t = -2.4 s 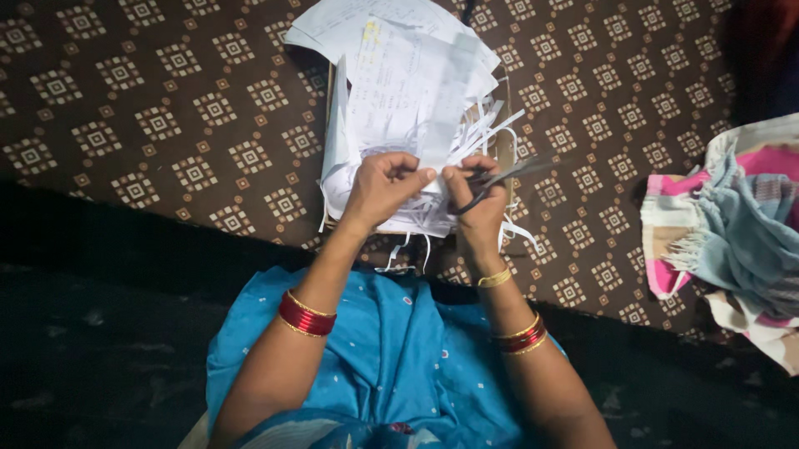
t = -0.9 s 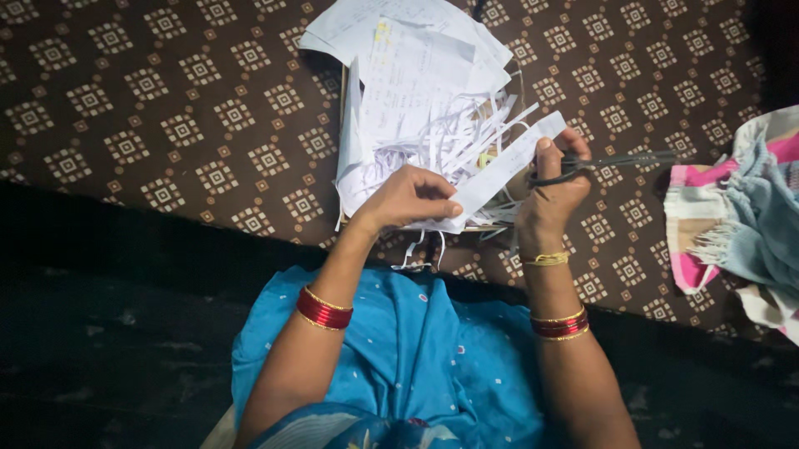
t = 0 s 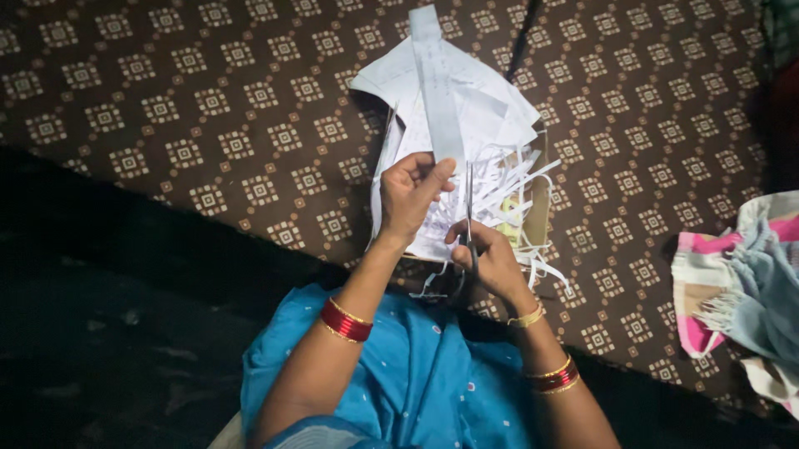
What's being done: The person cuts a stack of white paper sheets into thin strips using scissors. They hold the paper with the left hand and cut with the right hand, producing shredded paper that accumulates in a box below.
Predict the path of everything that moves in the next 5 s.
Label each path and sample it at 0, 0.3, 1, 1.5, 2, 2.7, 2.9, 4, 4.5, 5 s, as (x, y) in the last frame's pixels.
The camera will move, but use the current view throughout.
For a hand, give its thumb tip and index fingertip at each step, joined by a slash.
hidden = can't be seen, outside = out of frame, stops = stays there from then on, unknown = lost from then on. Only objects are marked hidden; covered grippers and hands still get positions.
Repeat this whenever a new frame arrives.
long white paper strip: (438, 90) (452, 90) (460, 105) (463, 110) (463, 115) (468, 122) (467, 123) (473, 132) (483, 136) (461, 148)
left hand: (449, 166)/(448, 166) (456, 168)/(451, 171) (458, 178)/(455, 179) (461, 180)/(456, 183) (463, 183)/(457, 185) (463, 190)/(460, 192) (464, 190)/(459, 195) (463, 197)/(459, 200) (468, 205)/(466, 208) (459, 178)/(455, 183)
right hand: (451, 251)/(452, 244) (450, 256)/(449, 244) (449, 249)/(449, 241) (449, 247)/(449, 243) (448, 246)/(451, 244) (444, 246)/(453, 244) (443, 245)/(452, 243) (442, 245)/(457, 240) (445, 242)/(453, 222) (435, 250)/(453, 250)

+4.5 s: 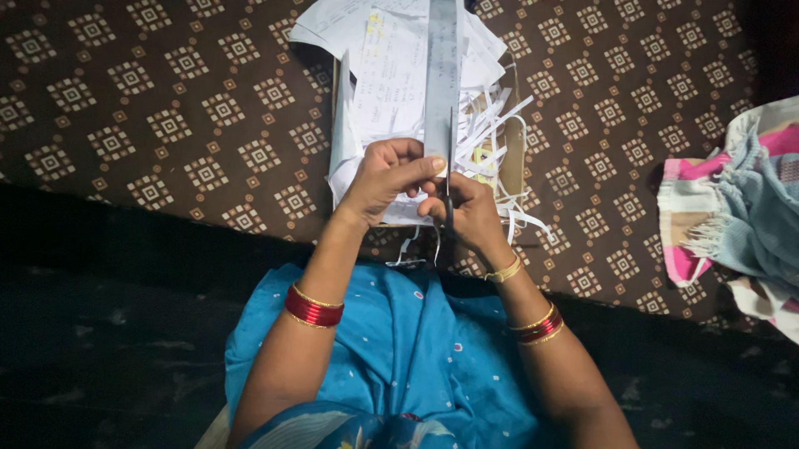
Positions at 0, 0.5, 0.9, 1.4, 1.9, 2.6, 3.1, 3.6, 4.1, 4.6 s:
black-handled scissors: (449, 181) (437, 189) stops
long white paper strip: (443, 82) (420, 100) (424, 106) (423, 103) (432, 107) (428, 107) (424, 107) (429, 109) (435, 114) (434, 116)
left hand: (435, 163)/(436, 166) (421, 135)/(419, 141) (423, 141)/(419, 151) (423, 141)/(418, 152) (428, 145)/(422, 156) (426, 145)/(423, 153) (424, 144)/(423, 150) (428, 145)/(425, 151) (432, 150)/(426, 158) (431, 151)/(428, 158)
right hand: (419, 206)/(427, 183) (409, 217)/(429, 213) (404, 218)/(426, 212) (408, 216)/(421, 212) (415, 206)/(413, 193) (412, 217)/(422, 210) (411, 220)/(421, 213) (411, 215)/(417, 210) (411, 213)/(417, 204) (420, 207)/(418, 204)

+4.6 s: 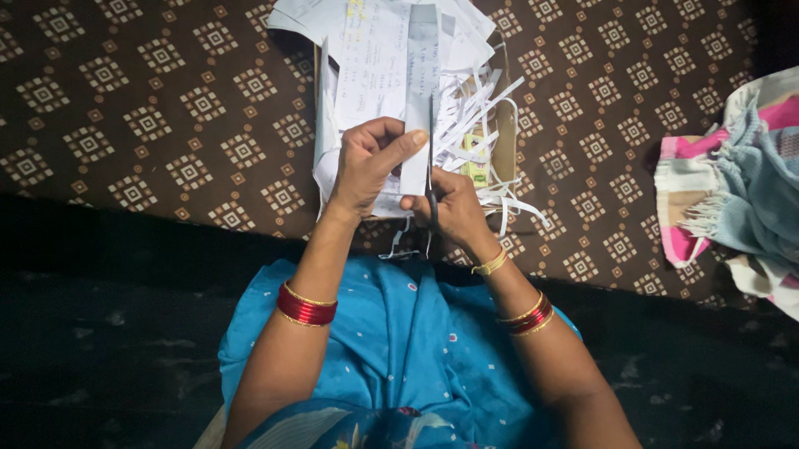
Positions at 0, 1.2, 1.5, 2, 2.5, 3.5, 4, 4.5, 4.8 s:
long white paper strip: (421, 100) (416, 134) (416, 138) (413, 136) (414, 137) (422, 146) (422, 149) stops
right hand: (412, 195)/(409, 192) (406, 206)/(402, 186) (401, 208)/(404, 194) (410, 207)/(405, 185) (406, 205)/(403, 192) (400, 206)/(406, 187) (398, 208)/(406, 188) (400, 208)/(408, 186) (403, 202)/(410, 185)

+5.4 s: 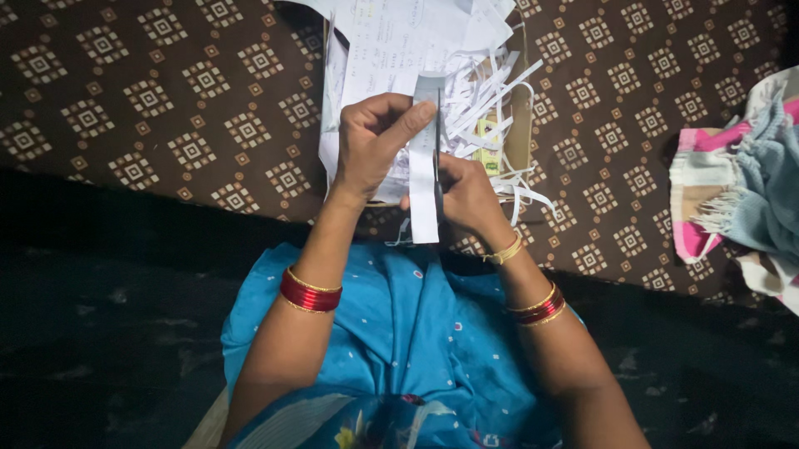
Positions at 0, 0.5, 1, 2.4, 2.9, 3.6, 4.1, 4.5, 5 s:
black-handled scissors: (438, 161) (439, 159) (438, 158) (442, 147) (443, 146) (461, 138) (470, 131) (522, 126) (520, 130)
long white paper strip: (423, 155) (421, 156) (420, 156) (420, 162) (420, 163) (405, 144) (414, 131) (495, 76) (495, 69)
left hand: (426, 114)/(425, 125) (429, 113)/(430, 119) (427, 114)/(430, 120) (435, 120)/(434, 129) (435, 121)/(435, 128) (403, 95)/(405, 106) (406, 92)/(405, 98) (452, 155)/(448, 138) (447, 148)/(444, 153)
right hand: (407, 201)/(414, 176) (415, 185)/(420, 164) (418, 181)/(421, 161) (419, 174)/(422, 154) (419, 172)/(421, 160) (427, 167)/(433, 168) (423, 169)/(431, 160) (470, 125)/(481, 126) (466, 121)/(479, 120)

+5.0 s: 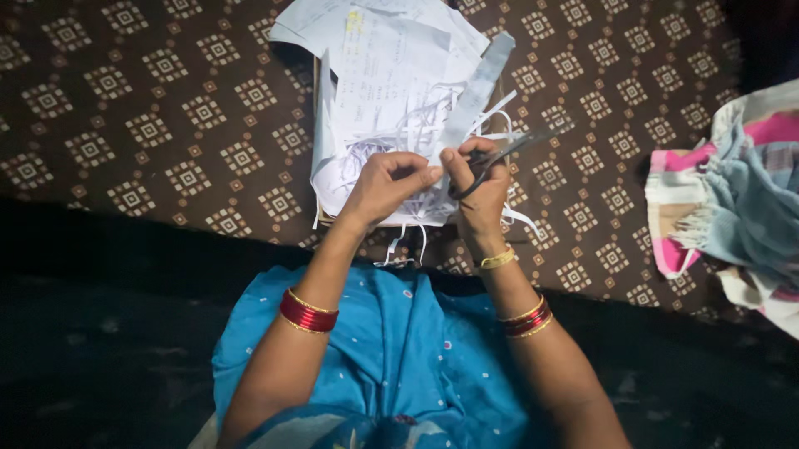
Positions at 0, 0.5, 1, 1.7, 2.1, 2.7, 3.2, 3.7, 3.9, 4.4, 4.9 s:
black-handled scissors: (497, 157) (436, 180) (428, 190) stops
long white paper strip: (471, 106) (391, 47) (398, 55) (408, 64) (411, 65) (410, 66) (398, 65) (389, 71) (387, 71) (392, 78) (394, 81)
left hand: (432, 175)/(430, 181) (408, 132)/(410, 132) (414, 145)/(409, 134) (417, 154)/(411, 143) (417, 154)/(412, 145) (417, 155)/(412, 148) (396, 138)/(399, 130) (399, 138)/(400, 138) (402, 138)/(401, 139) (406, 149)/(406, 154) (407, 149)/(406, 156)
right hand: (448, 152)/(460, 150) (407, 212)/(415, 201) (400, 220)/(414, 208) (402, 214)/(415, 207) (404, 215)/(416, 207) (404, 214)/(420, 208) stops

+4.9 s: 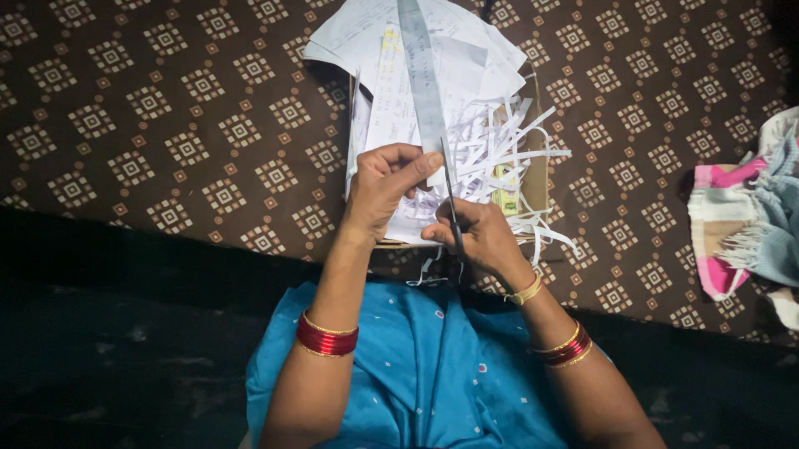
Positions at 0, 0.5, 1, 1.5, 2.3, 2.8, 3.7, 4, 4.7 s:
long white paper strip: (423, 87) (441, 98) (440, 101) (431, 110) (441, 123) (428, 131) (440, 142) (446, 150) (445, 150)
left hand: (434, 161)/(432, 167) (440, 170)/(438, 176) (442, 172)/(439, 175) (429, 150)/(429, 151) (436, 161)/(435, 164) (432, 155)/(430, 157) (440, 165)/(440, 169) (443, 172)/(444, 173) (441, 174)/(443, 175)
right hand: (424, 233)/(445, 227) (424, 231)/(447, 226) (425, 228)/(443, 224) (423, 233)/(447, 228) (425, 226)/(430, 221) (425, 231)/(430, 225) (431, 229)/(429, 215) (434, 224)/(433, 206) (437, 221)/(435, 208)

